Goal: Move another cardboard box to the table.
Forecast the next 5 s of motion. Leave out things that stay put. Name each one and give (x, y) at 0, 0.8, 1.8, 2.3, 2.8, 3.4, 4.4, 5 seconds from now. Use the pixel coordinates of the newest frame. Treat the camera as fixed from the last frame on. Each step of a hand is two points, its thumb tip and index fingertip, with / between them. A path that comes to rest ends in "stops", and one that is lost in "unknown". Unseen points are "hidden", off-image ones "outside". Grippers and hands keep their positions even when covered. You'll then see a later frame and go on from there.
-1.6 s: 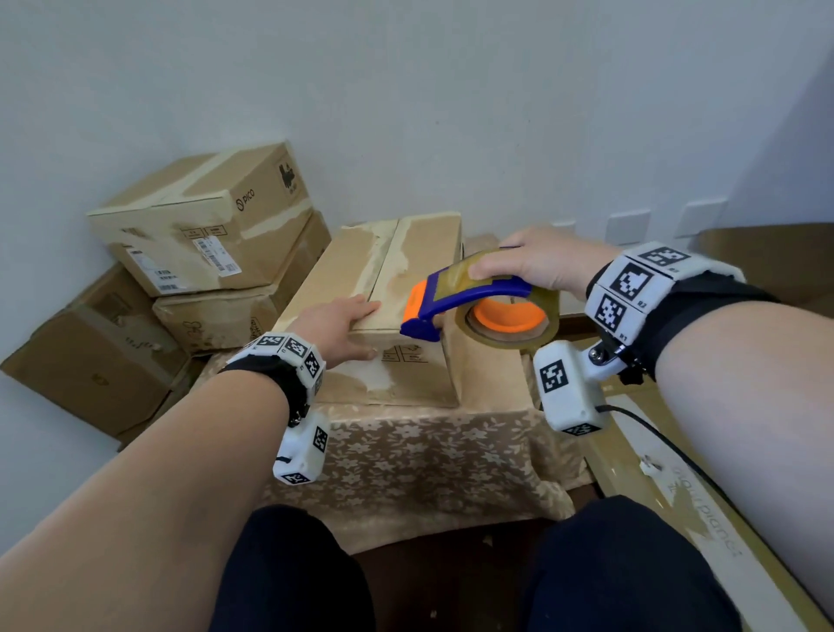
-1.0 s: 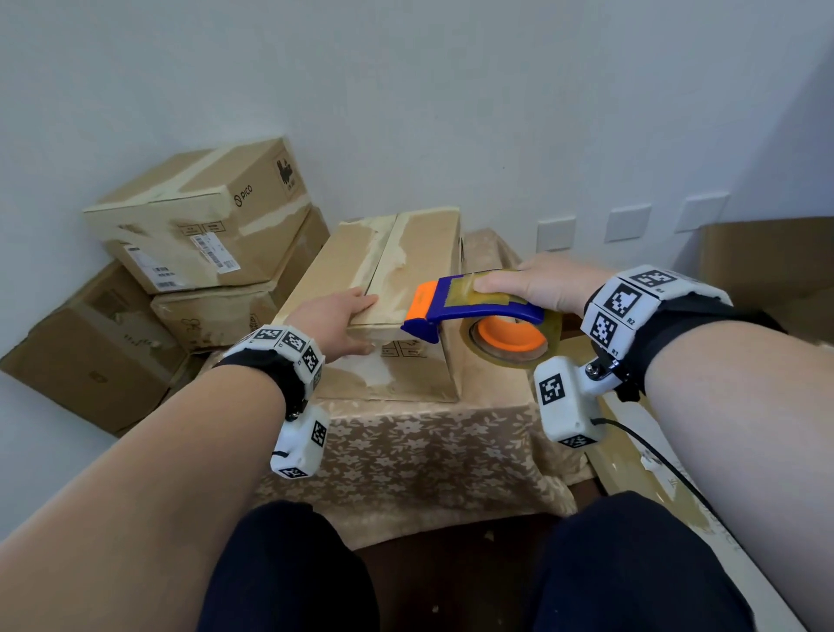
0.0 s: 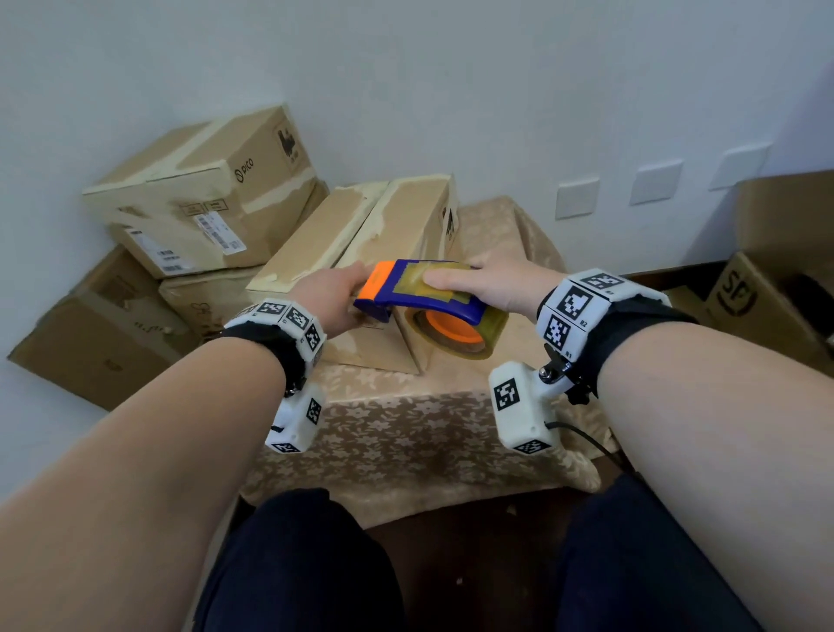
orange and blue tape dispenser: (434, 304) (519, 311) (477, 324) (470, 313) (493, 332) (451, 222) (352, 236) (352, 236)
left hand: (379, 319)/(376, 282) (363, 318)/(376, 258) (396, 298)/(368, 271) (397, 297)/(369, 269) (398, 301)/(370, 265) (398, 339)/(376, 269) (346, 298)/(360, 268) (373, 319)/(365, 285)
right hand: (421, 273)/(440, 297) (491, 287)/(519, 310) (445, 285)/(477, 309) (447, 267)/(473, 287) (484, 291)/(492, 295) (455, 229)/(473, 236) (405, 252)/(391, 253) (421, 304)/(397, 284)

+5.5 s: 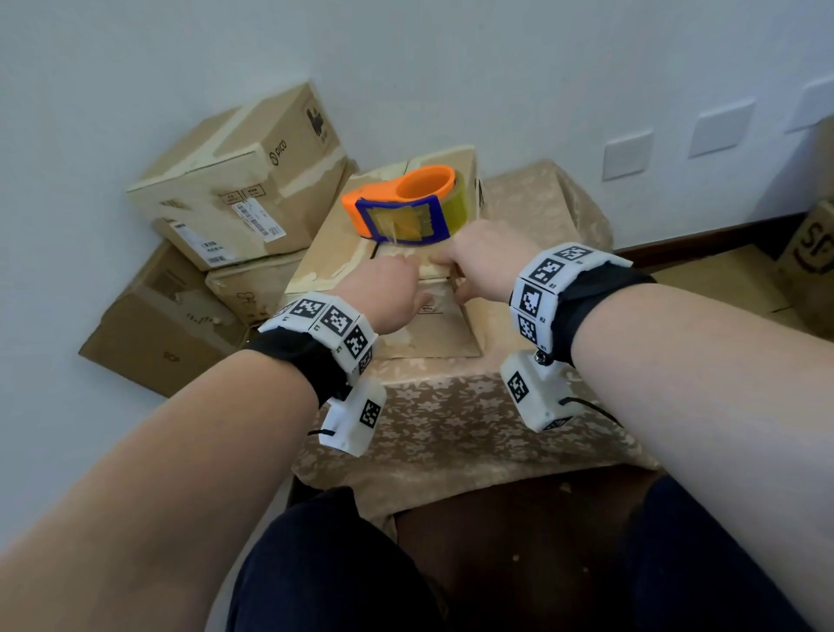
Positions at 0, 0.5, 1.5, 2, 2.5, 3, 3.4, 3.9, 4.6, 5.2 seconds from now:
left hand: (430, 288)/(410, 266) (429, 279)/(412, 261) (443, 273)/(452, 265) (387, 305)/(388, 279) (319, 329)/(323, 302) (321, 328)/(335, 314) (351, 345)/(365, 291) (374, 337)/(368, 315) (375, 320)/(373, 281) (354, 315)/(371, 281)
right hand: (459, 292)/(455, 277) (440, 292)/(451, 274) (482, 265)/(476, 266) (475, 268)/(477, 274) (479, 273)/(488, 276) (449, 294)/(463, 281) (385, 321)/(388, 302) (352, 315)/(392, 301) (388, 306)/(384, 299) (382, 301)/(395, 304)

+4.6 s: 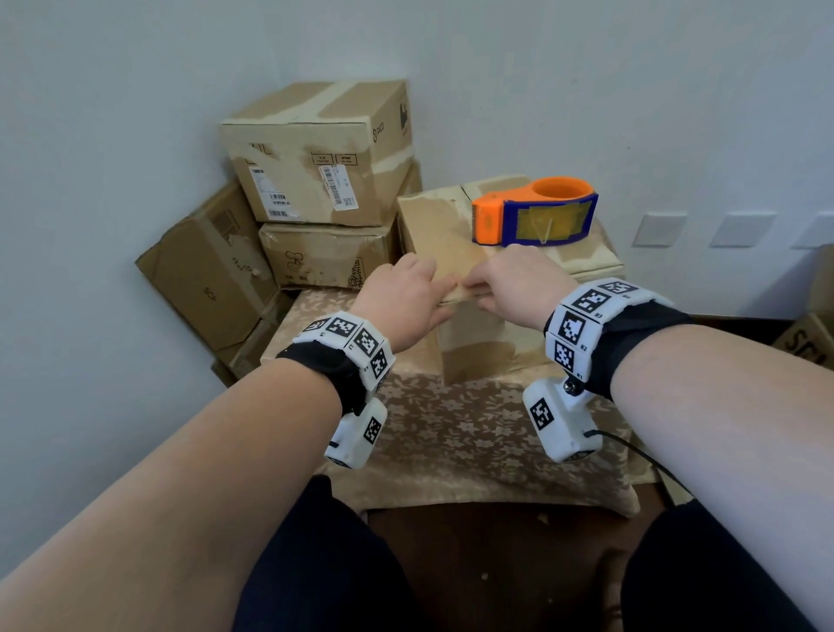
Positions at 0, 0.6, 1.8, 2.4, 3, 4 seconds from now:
left hand: (454, 304)/(456, 269) (436, 295)/(456, 269) (448, 307)/(449, 258) (472, 282)/(455, 260) (486, 299)/(465, 255) (413, 314)/(412, 256)
right hand: (473, 294)/(465, 288) (472, 288)/(480, 294) (462, 307)/(449, 264) (509, 258)/(519, 275) (513, 271)/(511, 275) (497, 283)/(532, 297)

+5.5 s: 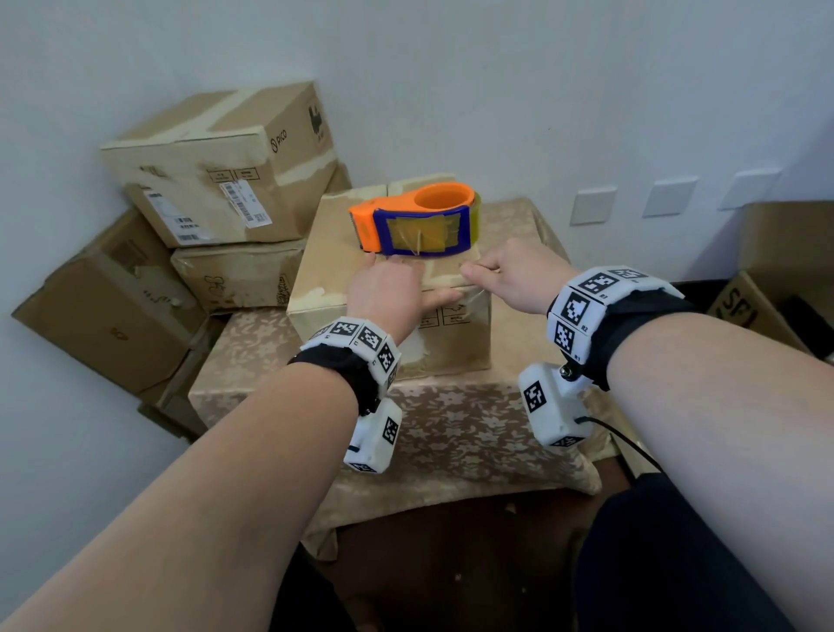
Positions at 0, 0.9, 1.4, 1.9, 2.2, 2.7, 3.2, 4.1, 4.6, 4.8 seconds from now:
left hand: (458, 291)/(412, 286) (487, 298)/(422, 301) (484, 301)/(431, 297) (458, 305)/(413, 292) (454, 304)/(404, 292) (453, 301)/(409, 291) (400, 296)/(396, 260) (354, 307)/(346, 265) stops
right hand: (463, 266)/(498, 294) (472, 249)/(476, 287) (478, 249)/(470, 277) (471, 283)/(464, 264) (471, 286)/(462, 267) (466, 289)/(460, 265) (470, 285)/(471, 282) (356, 300)/(340, 268) (417, 291)/(407, 275) (440, 286)/(433, 274)

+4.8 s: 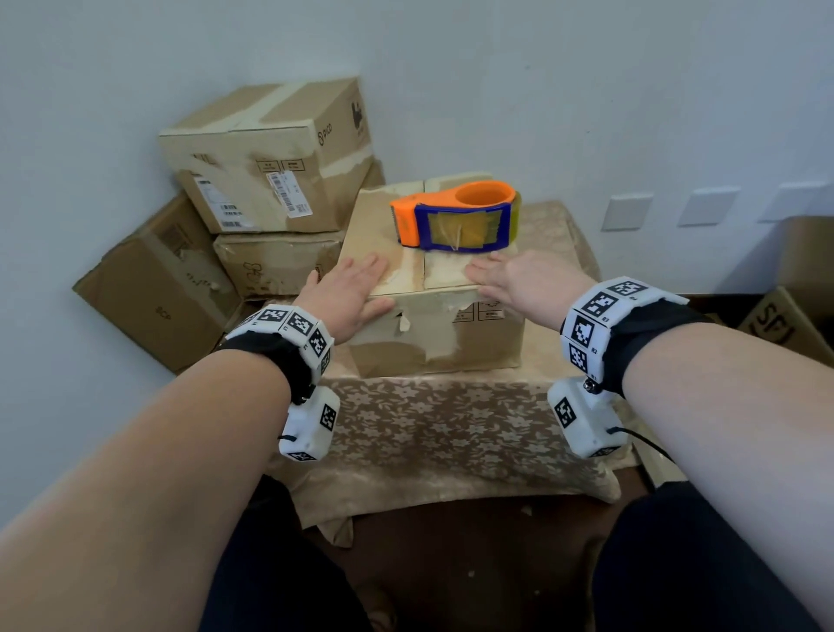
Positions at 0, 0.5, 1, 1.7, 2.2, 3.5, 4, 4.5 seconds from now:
orange and blue tape dispenser: (456, 218) (456, 218) (456, 218) (456, 218) (456, 218) (457, 224) (552, 259) (538, 311)
left hand: (392, 298)/(386, 259) (385, 298)/(381, 260) (360, 303)/(363, 273) (321, 298)/(317, 297) (306, 280)/(317, 290) (377, 311)/(339, 295) unknown
right hand: (479, 282)/(471, 271) (509, 280)/(504, 272) (434, 281)/(447, 287) (457, 286)/(471, 290) (497, 283)/(510, 269) (478, 244)/(489, 222) (565, 272)/(588, 278) (541, 308)/(555, 309)

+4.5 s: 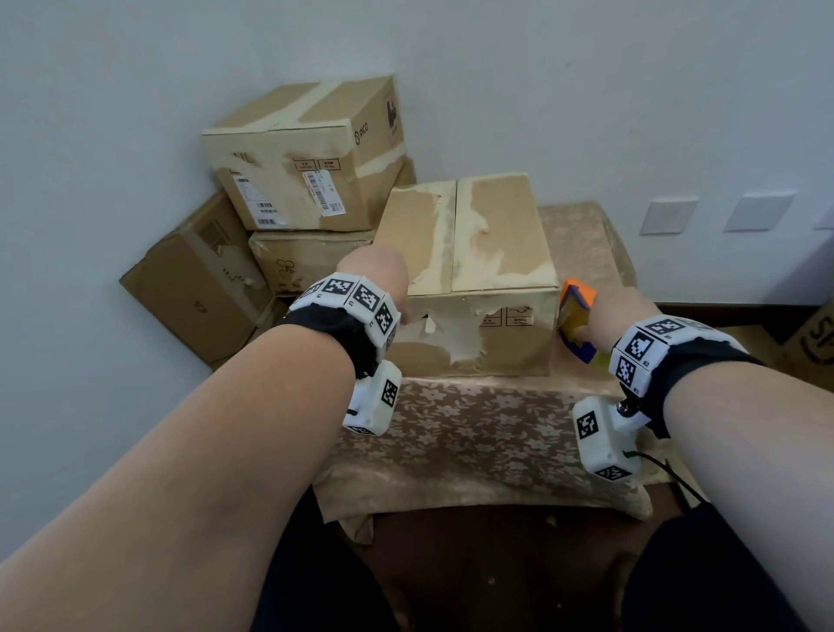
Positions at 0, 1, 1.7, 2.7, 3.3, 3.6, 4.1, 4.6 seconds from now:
brown cardboard box with torn tape marks: (467, 276) (458, 274) (479, 244) (497, 217) (465, 219) (446, 220) (449, 222) (478, 240)
orange and blue tape dispenser: (581, 321) (574, 345) stops
left hand: (405, 317)/(378, 302) (382, 205)/(354, 183) (339, 220)/(340, 200) (489, 253)/(460, 278) (382, 261)/(360, 254) (371, 284)/(345, 295) (373, 301)/(319, 259) (388, 282)/(357, 271)
right hand: (578, 316)/(593, 317) (564, 182)/(559, 223) (528, 160)/(574, 69) (482, 189)/(562, 140) (536, 278)/(584, 143) (543, 268)/(562, 147) (548, 269)/(571, 151) (594, 237)/(613, 145)

